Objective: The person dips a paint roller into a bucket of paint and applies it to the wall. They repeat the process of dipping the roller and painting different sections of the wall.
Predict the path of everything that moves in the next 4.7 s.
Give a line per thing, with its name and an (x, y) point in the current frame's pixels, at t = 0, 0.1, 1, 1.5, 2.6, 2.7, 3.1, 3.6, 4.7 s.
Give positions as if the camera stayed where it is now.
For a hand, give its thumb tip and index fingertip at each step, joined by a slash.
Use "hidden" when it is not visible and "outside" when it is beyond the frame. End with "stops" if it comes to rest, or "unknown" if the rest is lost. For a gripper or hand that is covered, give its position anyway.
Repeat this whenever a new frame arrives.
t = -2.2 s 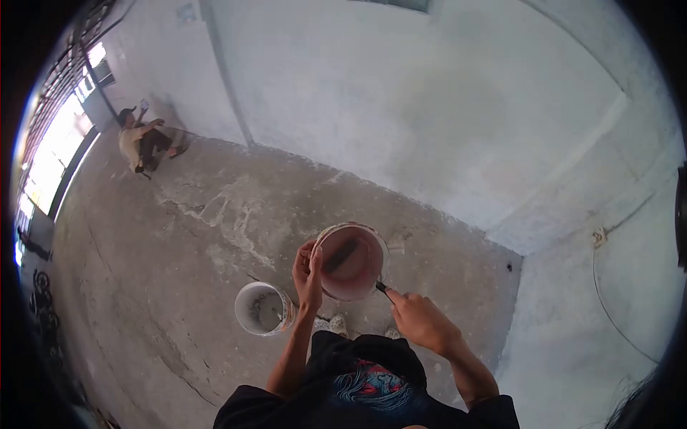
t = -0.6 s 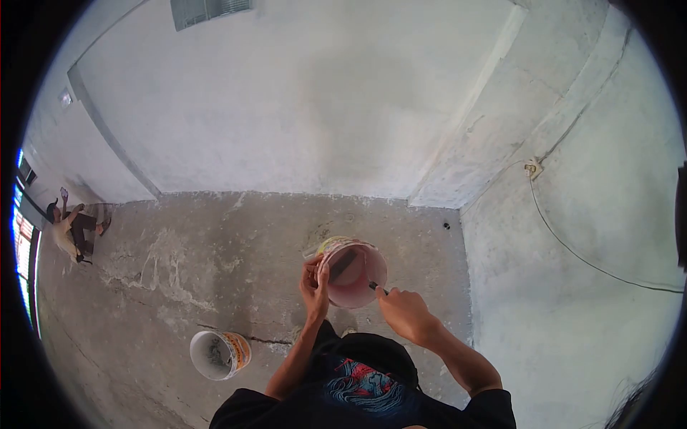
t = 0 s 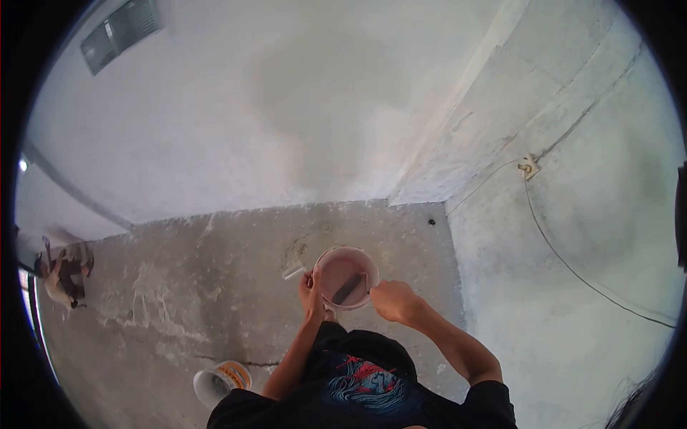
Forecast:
small pink paint bucket: (347, 277) (355, 265) (410, 180) (444, 172) (470, 164) (469, 163) (478, 154) (480, 157) (469, 160)
paint roller with black handle: (364, 284) (373, 268) (452, 179) (509, 157) (614, 142) (614, 136) (617, 121) (617, 117) (601, 130)
left hand: (314, 268)/(317, 271) (324, 255)/(328, 260) (389, 166)/(386, 177) (427, 156)/(425, 166) (456, 150)/(456, 153) (454, 148)/(455, 153) (466, 138)/(462, 146) (472, 139)/(467, 147) (459, 142)/(455, 150)
right hand: (380, 302)/(382, 301) (390, 286)/(390, 286) (478, 214)/(471, 211) (515, 198)/(509, 201) (593, 150)/(600, 153) (592, 143)/(600, 146) (598, 125)/(604, 128) (596, 120)/(604, 124) (578, 130)/(585, 135)

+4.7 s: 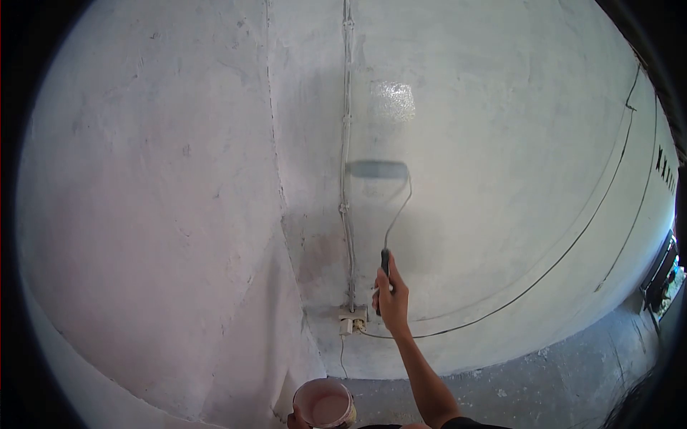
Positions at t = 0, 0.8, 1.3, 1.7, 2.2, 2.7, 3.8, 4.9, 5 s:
small pink paint bucket: (324, 404) (321, 407) (316, 404) (317, 404) (322, 401) (324, 393) (310, 400) stops
paint roller with black handle: (397, 216) (395, 235) (390, 303) (391, 317) (421, 279) (409, 323) (333, 278) (321, 181) (321, 187)
left hand: (296, 409)/(305, 415) (309, 412)/(304, 413) (289, 410)/(291, 409) (291, 408)/(295, 409) (288, 401)/(295, 405) (291, 394)/(299, 401) (285, 409)/(284, 400) (299, 408)/(293, 402) (299, 406)/(293, 399)
right hand: (380, 273)/(387, 255) (382, 288)/(377, 284) (379, 340)/(376, 343) (380, 353)/(378, 358) (408, 321)/(403, 320) (398, 359)/(394, 361) (314, 317)/(318, 325) (307, 231)/(308, 247) (305, 234)/(307, 247)

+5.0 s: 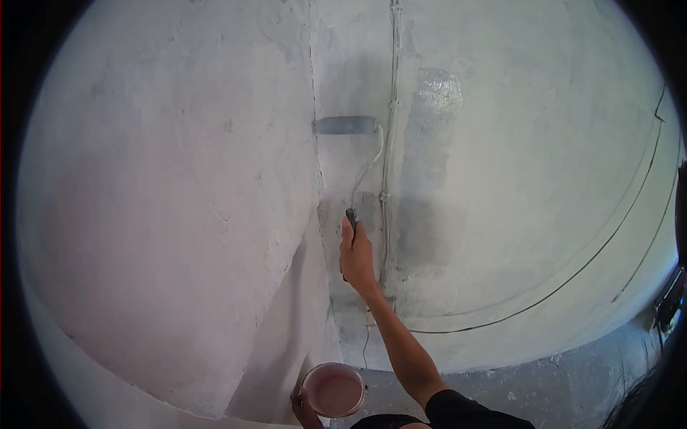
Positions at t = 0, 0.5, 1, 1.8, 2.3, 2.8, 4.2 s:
small pink paint bucket: (334, 390) (333, 392) (332, 394) (332, 400) (331, 402) (328, 405) (333, 412)
paint roller with black handle: (364, 174) (361, 239) (370, 139) (367, 267) (367, 277) (367, 280) (372, 312)
left hand: (317, 395)/(312, 388) (304, 398)/(302, 389) (306, 401)/(304, 392) (306, 406)/(306, 400) (305, 409)/(307, 405) (303, 411)/(301, 406) (307, 418)/(309, 416)
right hand: (345, 222)/(345, 236) (342, 278)/(341, 288) (347, 188)/(343, 207) (352, 302)/(353, 308) (352, 310)/(354, 314) (351, 313)/(353, 318) (359, 339)/(362, 348)

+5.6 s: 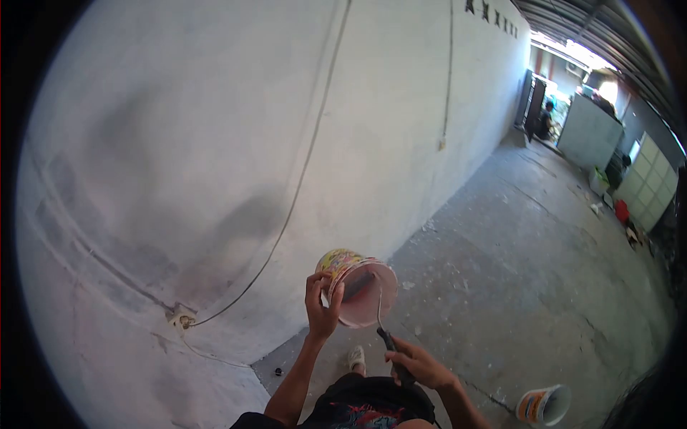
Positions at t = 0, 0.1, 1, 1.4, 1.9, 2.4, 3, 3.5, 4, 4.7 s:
small pink paint bucket: (357, 287) (367, 282) (402, 241) (423, 242) (439, 249) (435, 234) (430, 219) (410, 221) (382, 214) (376, 239)
paint roller with black handle: (380, 312) (388, 305) (413, 245) (439, 238) (456, 233) (451, 220) (446, 211) (439, 208) (428, 182) (423, 79)
left hand: (340, 286)/(334, 285) (352, 280)/(346, 278) (380, 229)/(378, 238) (401, 235)/(401, 244) (420, 248)/(420, 254) (414, 233)/(415, 240) (413, 213)/(411, 220) (389, 218)/(391, 229) (361, 215)/(365, 225) (351, 242)/(357, 250)
right hand: (391, 355)/(384, 347) (397, 347)/(389, 341) (423, 258)/(417, 262) (454, 244)/(447, 249) (467, 233)/(462, 240) (466, 223)/(461, 228) (464, 217)/(459, 223) (463, 219)/(456, 223) (459, 203)/(446, 203) (430, 105)/(423, 106)

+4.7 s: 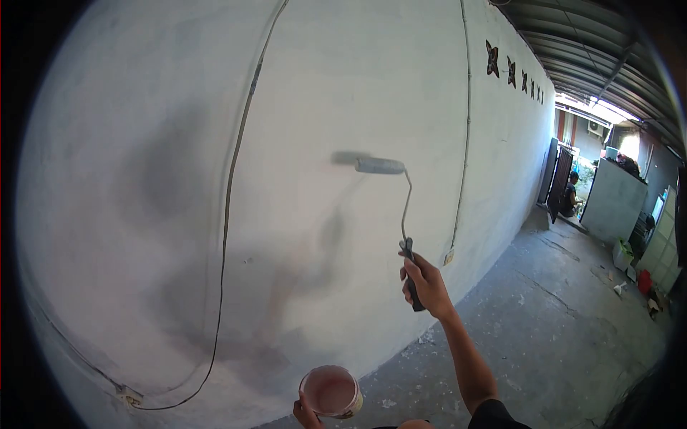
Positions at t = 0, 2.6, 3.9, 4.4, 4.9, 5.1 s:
small pink paint bucket: (331, 391) (335, 378) (344, 387) stops
paint roller with black handle: (406, 211) (384, 170) (383, 282) (385, 305) (384, 307) (382, 284)
left hand: (298, 392)/(306, 399) (323, 393)/(321, 397) (323, 396)/(323, 398) stops
right hand: (408, 262)/(400, 257) (390, 218)/(389, 211) (390, 316)/(393, 308) (394, 335)/(396, 330) (394, 334)/(395, 333) (390, 313)/(390, 312)

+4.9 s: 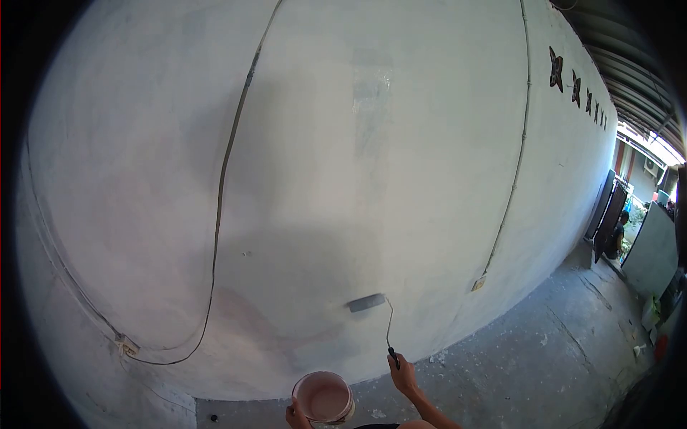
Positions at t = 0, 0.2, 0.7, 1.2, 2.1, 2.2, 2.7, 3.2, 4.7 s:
small pink paint bucket: (323, 398) (322, 397) (314, 397) (304, 398) (304, 398) (301, 398) (302, 399) (299, 400) (376, 387)
paint roller with black handle: (389, 326) (390, 303) (366, 265) (351, 303) (355, 305) (356, 317) (358, 327) (360, 328) (476, 280)
left hand: (296, 399)/(302, 403) (297, 400)/(301, 402) (288, 401)/(294, 403) (278, 403)/(285, 405) (274, 401)/(284, 408) (271, 401)/(281, 407) (272, 401)/(282, 406) (270, 404)/(279, 407) (346, 387)/(354, 393)
right hand: (389, 357)/(393, 356) (389, 337)/(391, 335) (364, 313)/(363, 311) (342, 334)/(346, 343) (345, 332)/(350, 340) (349, 343)/(353, 352) (352, 353)/(356, 362) (354, 352)/(357, 360) (472, 302)/(467, 318)

